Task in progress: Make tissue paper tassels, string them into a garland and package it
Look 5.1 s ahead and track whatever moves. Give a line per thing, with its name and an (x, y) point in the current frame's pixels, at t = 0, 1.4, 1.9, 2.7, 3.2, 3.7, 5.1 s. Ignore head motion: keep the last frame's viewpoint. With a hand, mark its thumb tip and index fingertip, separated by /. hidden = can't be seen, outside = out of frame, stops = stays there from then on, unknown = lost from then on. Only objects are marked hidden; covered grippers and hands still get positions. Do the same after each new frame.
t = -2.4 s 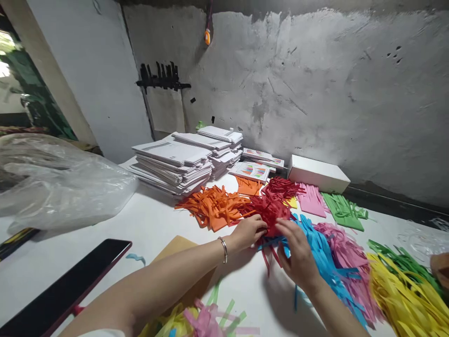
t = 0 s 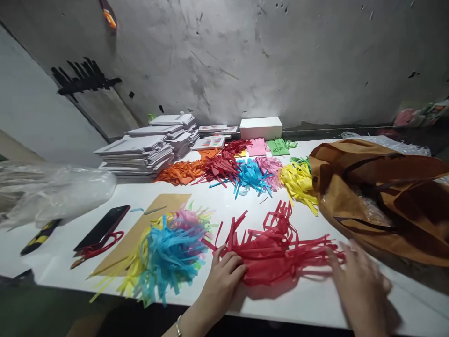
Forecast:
red fringed tissue paper tassel: (267, 257) (270, 252) (247, 264) (261, 264) (260, 262) (259, 254) (257, 254)
left hand: (241, 270)/(249, 272) (236, 246)/(249, 224) (236, 311)/(249, 271) (254, 300)/(262, 271) (245, 279)/(256, 275) (242, 245)/(240, 253) (241, 253)/(243, 260)
right hand: (320, 254)/(326, 243) (302, 269)/(286, 249) (264, 286)/(253, 265) (303, 294)/(286, 275) (280, 281)/(270, 272) (278, 249)/(280, 259) (273, 250)/(275, 261)

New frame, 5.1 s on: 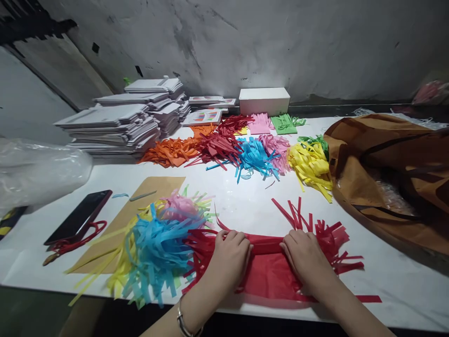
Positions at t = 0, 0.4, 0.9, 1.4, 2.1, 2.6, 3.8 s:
left hand: (248, 244)/(249, 251) (248, 240)/(247, 245) (254, 254)/(254, 258) (249, 243)/(249, 247) (255, 250)/(257, 257) (256, 247)/(257, 251) (321, 290)/(330, 282)
right hand: (284, 241)/(286, 252) (279, 240)/(274, 244) (279, 250)/(276, 261) (285, 240)/(279, 244) (284, 249)/(277, 258) (286, 242)/(284, 248) unknown

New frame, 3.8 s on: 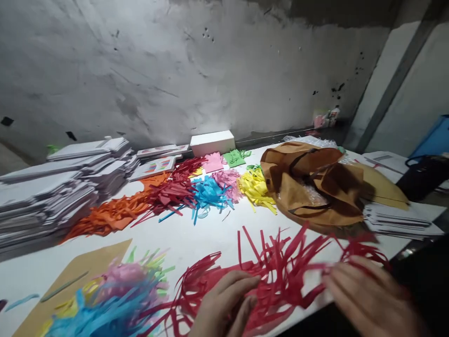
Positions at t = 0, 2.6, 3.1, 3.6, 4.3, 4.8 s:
red fringed tissue paper tassel: hidden hidden hidden (293, 265) (284, 304) (274, 324)

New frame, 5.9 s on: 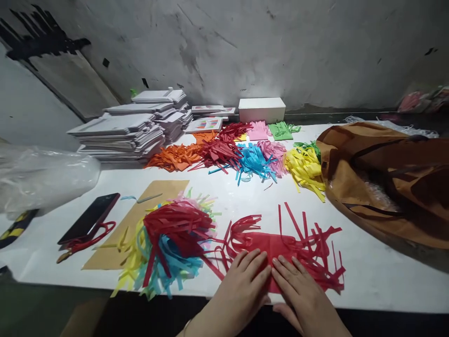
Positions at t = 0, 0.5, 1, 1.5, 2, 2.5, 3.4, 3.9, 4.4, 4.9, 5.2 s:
red fringed tissue paper sheet: (270, 255) (273, 263) (270, 258) (270, 257) (267, 255) (268, 257) (260, 259) (262, 264) (270, 265) (265, 264) (263, 264)
left hand: (267, 289)/(274, 270) (260, 289)/(273, 285) (254, 269)/(262, 254) (250, 251)/(256, 255) (247, 251)/(255, 253) (257, 266)/(265, 269) (246, 254)/(247, 262) (258, 267)/(261, 273) (252, 263)/(255, 269) (256, 264)/(260, 268) (260, 266)/(263, 270)
right hand: (282, 294)/(272, 270) (295, 290)/(276, 278) (284, 258)/(280, 264) (287, 246)/(286, 251) (281, 268)/(271, 260) (285, 267)/(273, 264) (277, 258)/(269, 256) (273, 267)/(267, 272) (292, 259)/(290, 265) (277, 264)/(271, 271) (272, 263)/(268, 272)

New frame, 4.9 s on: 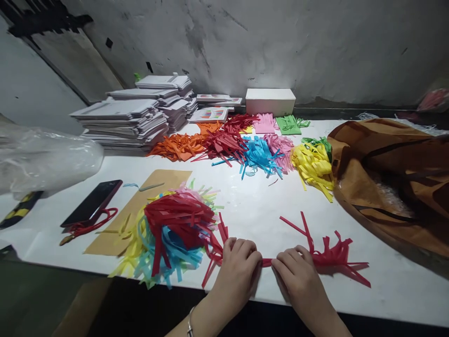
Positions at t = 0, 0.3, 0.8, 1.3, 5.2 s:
red fringed tissue paper sheet: (267, 263) (265, 262) (275, 263) (278, 262) (335, 277)
left hand: (257, 261)/(261, 265) (262, 263)/(264, 268) (258, 260)/(262, 267) (259, 258)/(265, 263) (324, 261)/(315, 272)
right hand: (280, 264)/(273, 270) (275, 262)/(269, 270) (293, 261)/(287, 267) (292, 254)/(292, 261) (333, 289)/(319, 274)

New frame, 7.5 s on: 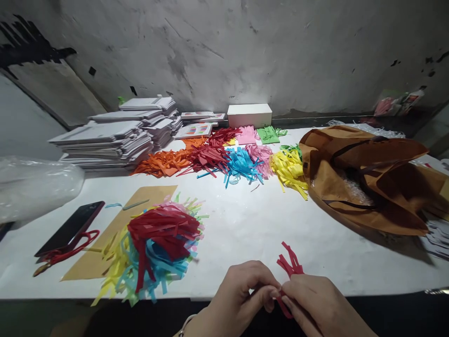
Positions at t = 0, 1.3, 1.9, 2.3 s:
left hand: (280, 287)/(283, 300) (277, 287)/(274, 300) (278, 287)/(277, 294) (279, 294)/(275, 302)

